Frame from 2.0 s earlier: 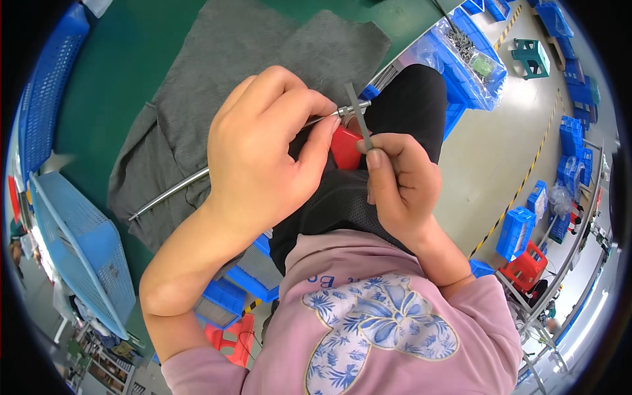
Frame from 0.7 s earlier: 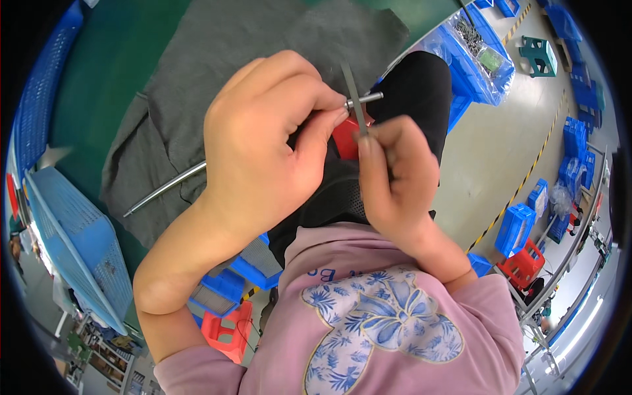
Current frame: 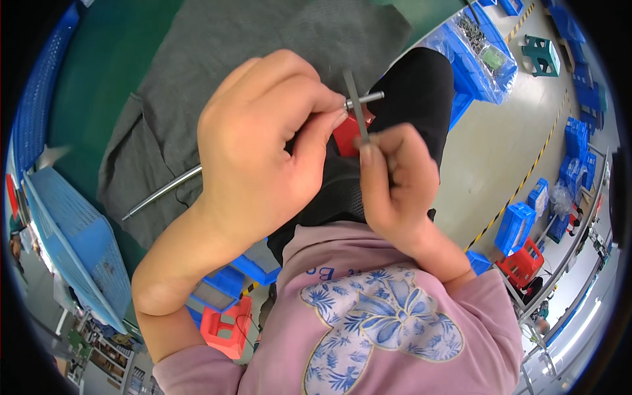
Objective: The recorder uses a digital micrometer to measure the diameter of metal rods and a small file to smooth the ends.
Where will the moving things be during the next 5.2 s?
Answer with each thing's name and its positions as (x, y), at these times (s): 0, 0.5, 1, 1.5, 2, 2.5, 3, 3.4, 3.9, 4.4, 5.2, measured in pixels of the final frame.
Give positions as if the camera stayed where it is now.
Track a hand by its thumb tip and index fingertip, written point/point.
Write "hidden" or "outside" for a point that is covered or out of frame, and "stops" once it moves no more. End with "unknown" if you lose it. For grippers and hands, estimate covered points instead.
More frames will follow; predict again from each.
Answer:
small flat file: (357, 106) (354, 100) (373, 143) (364, 127) (357, 109) (356, 111) (358, 112) (368, 147) (367, 137) (357, 123) (348, 92)
right hand: (358, 140)/(367, 146) (356, 140)/(365, 143) (378, 179)/(382, 155) (376, 178)/(368, 137) (384, 168)/(360, 123) (384, 172)/(359, 124) (381, 172)/(362, 129) (380, 191)/(370, 155) (382, 178)/(371, 148) (370, 175)/(360, 133) (360, 159)/(345, 108)

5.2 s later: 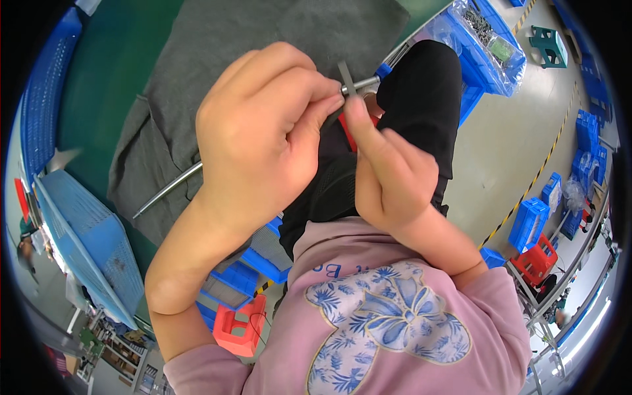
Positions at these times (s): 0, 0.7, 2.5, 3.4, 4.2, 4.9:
steel rod with collar: (196, 167) (197, 171) (203, 160) (202, 150) (202, 150) (211, 161)
small flat file: (352, 89) (347, 77) outside outside hidden hidden
digital micrometer: hidden hidden outside outside outside (478, 157)
gray cloth: (212, 63) (212, 63) (212, 63) (217, 76) (223, 85) (223, 85)
left hand: (321, 96)/(324, 90) (317, 88)/(321, 82) (321, 83)/(312, 81) (319, 77)/(309, 74) (324, 86)/(330, 72) (338, 185)/(369, 179)
right hand: (368, 157)/(350, 105) (368, 154)/(351, 104) outside (355, 55)/(367, 52) outside (508, 103)/(428, 111)

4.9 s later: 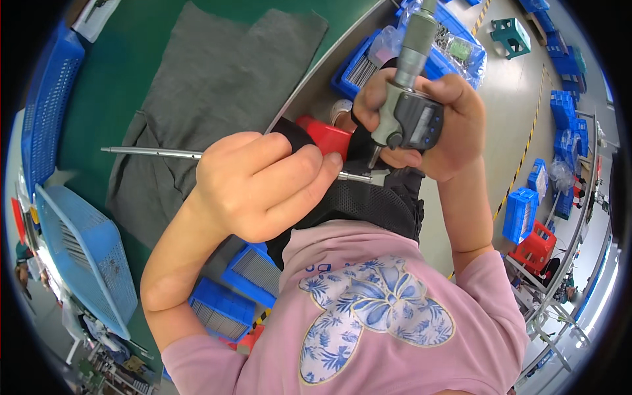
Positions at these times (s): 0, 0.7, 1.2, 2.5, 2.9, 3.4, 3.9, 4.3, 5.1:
steel rod with collar: (196, 155) (203, 158) (204, 157) (197, 155) (201, 160) (203, 156) (204, 155) (208, 148) (209, 154)
digital micrometer: (405, 111) (381, 117) (379, 119) (382, 133) (398, 137) (397, 132) (399, 135) (416, 131) (386, 135)
left hand: (302, 171)/(326, 159) (311, 189)/(335, 168) (310, 182)/(333, 170) (285, 195)/(313, 176) (294, 202)/(319, 187) (298, 200)/(318, 191) (289, 199)/(313, 193) (297, 203)/(316, 182) (302, 199)/(322, 186)
right hand: (434, 70)/(364, 93) (399, 55)/(339, 111) (399, 56)/(335, 103) (386, 86)/(307, 111) (406, 60)/(337, 135) (402, 63)/(333, 130) (393, 66)/(324, 136) (408, 61)/(337, 131) (389, 75)/(333, 112)

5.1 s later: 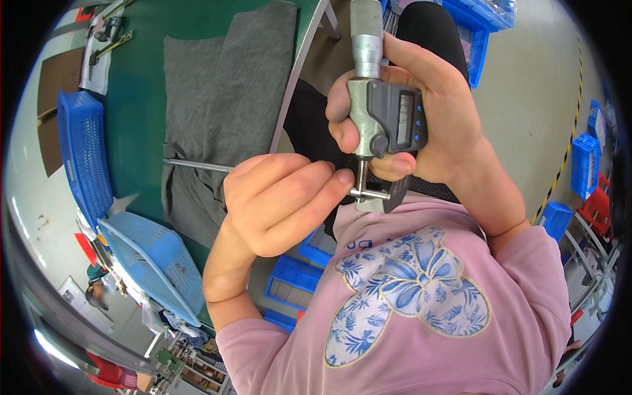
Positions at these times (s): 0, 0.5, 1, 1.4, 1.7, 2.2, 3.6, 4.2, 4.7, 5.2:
steel rod with collar: (224, 169) (226, 168) (226, 171) (224, 171) (224, 170) (224, 169) (200, 171) (84, 161) hidden hidden
digital micrometer: (380, 112) (382, 111) (374, 118) (378, 117) (375, 117) (378, 117) (460, 56) (495, 35) outside outside
left hand: (327, 186)/(339, 174) (326, 191)/(340, 174) (327, 185)/(338, 181) (331, 186)/(338, 181) (329, 186)/(338, 181) (329, 180)/(336, 179) (318, 158)/(327, 149) (77, 100)/(78, 100) (109, 229)/(94, 221) (183, 250)/(151, 209)
right hand: (385, 32)/(325, 96) (392, 19)/(328, 104) (380, 28)/(335, 107) (389, 22)/(324, 104) (388, 18)/(326, 106) (386, 22)/(319, 109) (490, 8)/(430, 39) outside outside outside

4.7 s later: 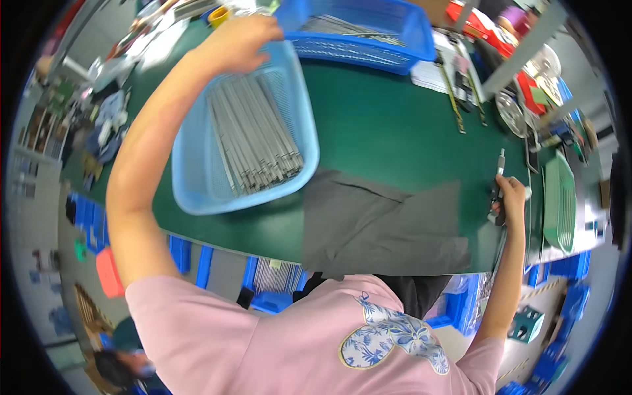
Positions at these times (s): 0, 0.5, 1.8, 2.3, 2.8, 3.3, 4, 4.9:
digital micrometer: (498, 196) (501, 164) (501, 173) stops
gray cloth: (383, 227) (383, 227) (383, 227) (383, 227) (383, 227) (383, 227) (398, 234) (401, 232)
bundle of steel rods: (255, 133) (255, 133) (257, 142) (247, 143) (202, 110) (349, 114) (401, 190) (402, 185)
left hand: (267, 52)/(280, 31) (237, 150)/(291, 116) (242, 146)/(263, 139) (234, 143)/(249, 137) (226, 113)/(220, 106) (335, 108)/(348, 75) (387, 190)/(398, 185) (426, 172)/(428, 161)
right hand: (499, 173)/(496, 184) (502, 147)/(507, 158) (486, 241)/(486, 233) (483, 249)/(482, 243) (483, 252)/(482, 246) (450, 252)/(452, 245) (421, 258)/(460, 237) (487, 258)/(494, 251)

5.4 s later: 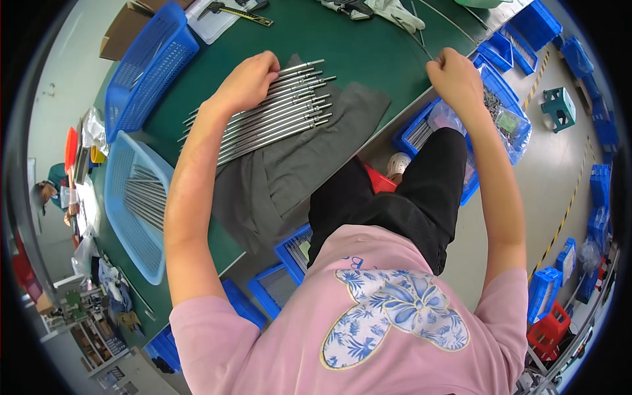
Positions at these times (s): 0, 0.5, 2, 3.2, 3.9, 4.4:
small flat file: (418, 22) (418, 22) (436, 13) (384, 128) (372, 132) (371, 130)
steel rod with collar: (279, 72) (310, 159) (292, 170) stops
long flat file: (427, 52) (433, 100) hidden hidden hidden hidden
left hand: (273, 76)/(272, 72) (328, 162)/(350, 137) (365, 145)/(363, 138) (358, 146)/(358, 142) (360, 151)/(360, 143) (361, 152)/(360, 148)
right hand: (438, 63)/(440, 64) (444, 154)/(440, 123) (458, 43)/(466, 45) (400, 170)/(396, 164) (392, 184)/(385, 153) (397, 189)/(383, 149)

